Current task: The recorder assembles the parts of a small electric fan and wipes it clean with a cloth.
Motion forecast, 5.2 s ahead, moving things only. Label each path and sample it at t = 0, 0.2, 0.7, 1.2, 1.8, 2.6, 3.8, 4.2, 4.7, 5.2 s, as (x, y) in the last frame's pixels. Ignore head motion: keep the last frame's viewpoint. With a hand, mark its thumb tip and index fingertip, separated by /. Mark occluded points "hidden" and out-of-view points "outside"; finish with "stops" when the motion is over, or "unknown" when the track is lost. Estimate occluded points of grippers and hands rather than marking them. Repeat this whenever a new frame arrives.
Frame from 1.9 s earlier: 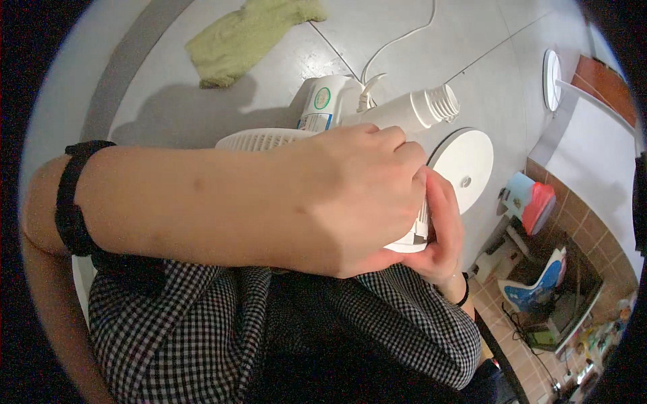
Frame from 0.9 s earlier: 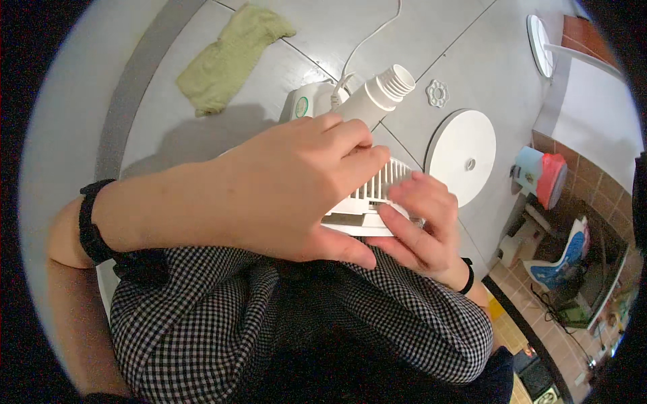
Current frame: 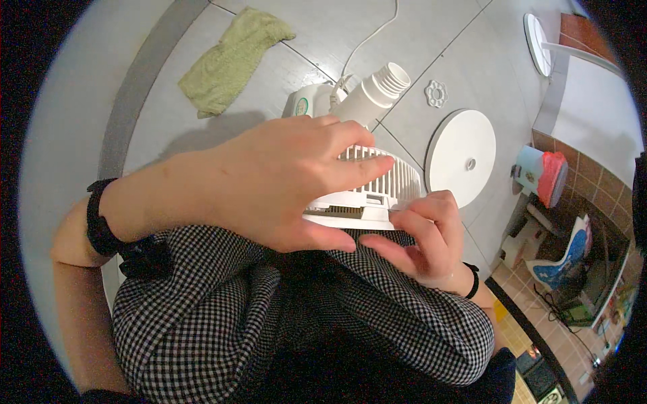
white fan head with motor and rear grille: (364, 177) (364, 176) (350, 177) (358, 180) (357, 173) (335, 124) (323, 113) (330, 133) (341, 122) (349, 124)
white round front fan grille: (349, 223) (354, 249) (349, 245) (361, 242) (353, 237) (341, 116) outside (376, 91) (348, 118) (354, 129)
left hand: (326, 250)/(389, 165) (324, 262)/(382, 163) (323, 274)/(377, 186) (341, 269)/(383, 189) (343, 258)/(384, 178) (393, 12)/(382, 4) unknown
right hand: (375, 239)/(394, 220) (365, 263)/(385, 245) (368, 249)/(390, 229) (376, 246)/(390, 226) (373, 246)/(382, 222) (420, 19)/(419, 27) (386, 13)/(382, 26) (402, 14)/(397, 24) (400, 17)/(397, 24) (443, 129)/(409, 128)

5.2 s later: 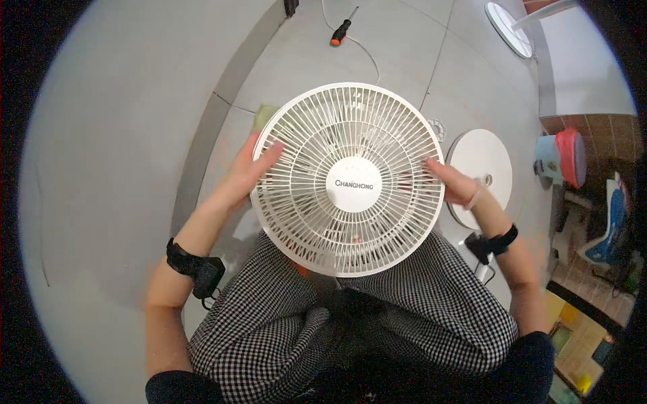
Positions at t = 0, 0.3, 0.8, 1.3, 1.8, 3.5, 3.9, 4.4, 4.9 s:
white fan head with motor and rear grille: (348, 180) (362, 102) (348, 135) (359, 135) (365, 136) (357, 133) (367, 136) (358, 136) (344, 138)
white round front fan grille: (353, 183) (357, 185) (347, 196) (350, 198) (350, 195) (354, 197) (358, 196) (350, 201) (344, 206)
left hand: (278, 142)/(278, 135) (288, 183)/(266, 130) (287, 199)/(266, 138) (305, 169)/(304, 132) (302, 155)/(311, 127) (315, 183)/(300, 125) (337, 182)/(333, 121) (326, 158)/(325, 111) (266, 104)/(330, 114)
right hand: (426, 158)/(405, 167) (432, 197)/(426, 154) (404, 213)/(410, 160) (415, 194)/(425, 157) (411, 202)/(425, 165) (407, 221)/(418, 175) (411, 202)/(434, 125) (394, 201)/(410, 162) (406, 187)/(414, 171)

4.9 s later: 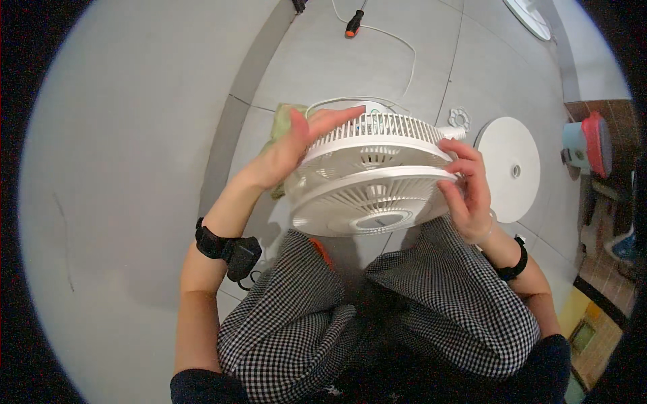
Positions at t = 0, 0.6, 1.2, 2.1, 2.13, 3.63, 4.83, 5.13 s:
white fan head with motor and rear grille: (374, 136) (394, 131) (356, 139) (377, 122) (376, 122) (385, 126) (377, 131) (375, 130)
white round front fan grille: (377, 207) (388, 198) (334, 193) (370, 195) (368, 196) (378, 188) (377, 114) (371, 103)
left hand: (289, 107)/(357, 110) (359, 192)/(374, 128) (261, 159)/(251, 124) (297, 151)/(295, 115) (297, 149)/(297, 114) (337, 151)/(326, 111) (300, 70)/(304, 89) (297, 70)/(301, 82)
right hand: (439, 184)/(447, 168) (439, 177)/(451, 160) (392, 233)/(400, 175) (437, 181)/(437, 151) (439, 181)/(439, 150) (439, 183)/(453, 132) (454, 141)/(431, 138) (433, 161)/(415, 153)

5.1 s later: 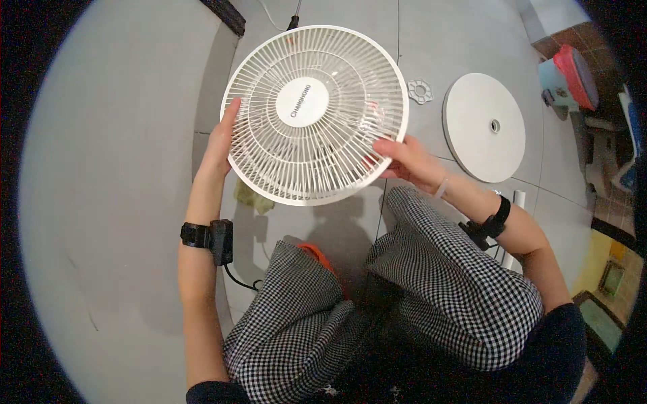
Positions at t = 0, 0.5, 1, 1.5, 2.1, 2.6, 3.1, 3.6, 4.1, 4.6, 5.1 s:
white fan head with motor and rear grille: (318, 129) (326, 147) (329, 132) (343, 159) (310, 168) (352, 212) (354, 214) (350, 209) (351, 218) stops
white round front fan grille: (306, 106) (309, 86) (311, 81) (310, 100) (283, 84) hidden hidden hidden hidden hidden hidden
tiny metal screw: (402, 57) (402, 57) (402, 57) (402, 57) (402, 57) (402, 57) (402, 57) (402, 57) (402, 57) (386, 81) (367, 111)
left hand: (236, 99)/(250, 107) (301, 184)/(265, 113) (297, 143)/(296, 98) (284, 187)/(251, 144) (249, 179)/(235, 152) (305, 214)/(305, 194) (303, 219)/(296, 198) (309, 216)/(300, 193) (307, 218)/(295, 195) stops
right hand: (375, 141)/(365, 139) (374, 86)/(359, 118) (384, 120)/(366, 60) (396, 139)/(370, 74) (364, 140)/(360, 105) (399, 200)/(403, 187) (413, 205)/(436, 197) (406, 200)/(424, 189) (405, 59)/(403, 57) (350, 129)/(352, 132) (346, 146)/(347, 148)

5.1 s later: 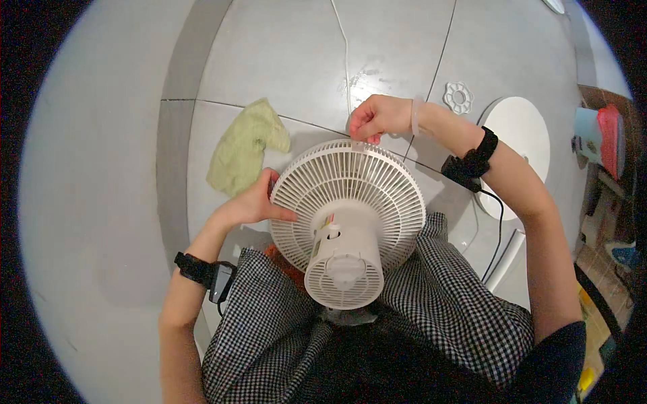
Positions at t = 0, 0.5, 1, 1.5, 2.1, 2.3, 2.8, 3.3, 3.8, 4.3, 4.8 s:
black and orange screwdriver: outside outside outside outside outside outside (424, 116) (412, 141) stops
tiny metal screw: (390, 99) (355, 141) (354, 141) (356, 143) hidden hidden hidden hidden hidden hidden hidden
right hand: (357, 138)/(357, 140) (356, 141)/(356, 142) (358, 143)/(361, 140) (360, 142)/(362, 141) (318, 3)/outside (327, 3)/outside (439, 119)/(443, 86) (414, 146)/(418, 115) stops

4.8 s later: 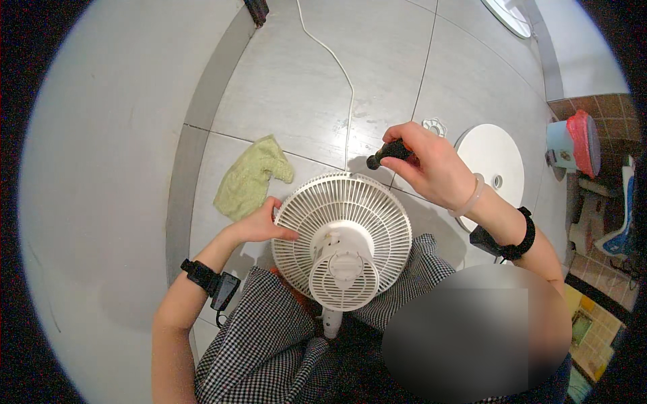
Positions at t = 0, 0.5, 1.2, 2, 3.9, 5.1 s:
black and orange screwdriver: (386, 154) (384, 156) (385, 151) (386, 147) (390, 141) (358, 160)
right hand: (389, 164)/(391, 141) (385, 168)/(385, 144) (387, 163)/(386, 139) (388, 161)/(389, 138) (392, 147)/(395, 129) (358, 170)/(362, 150)

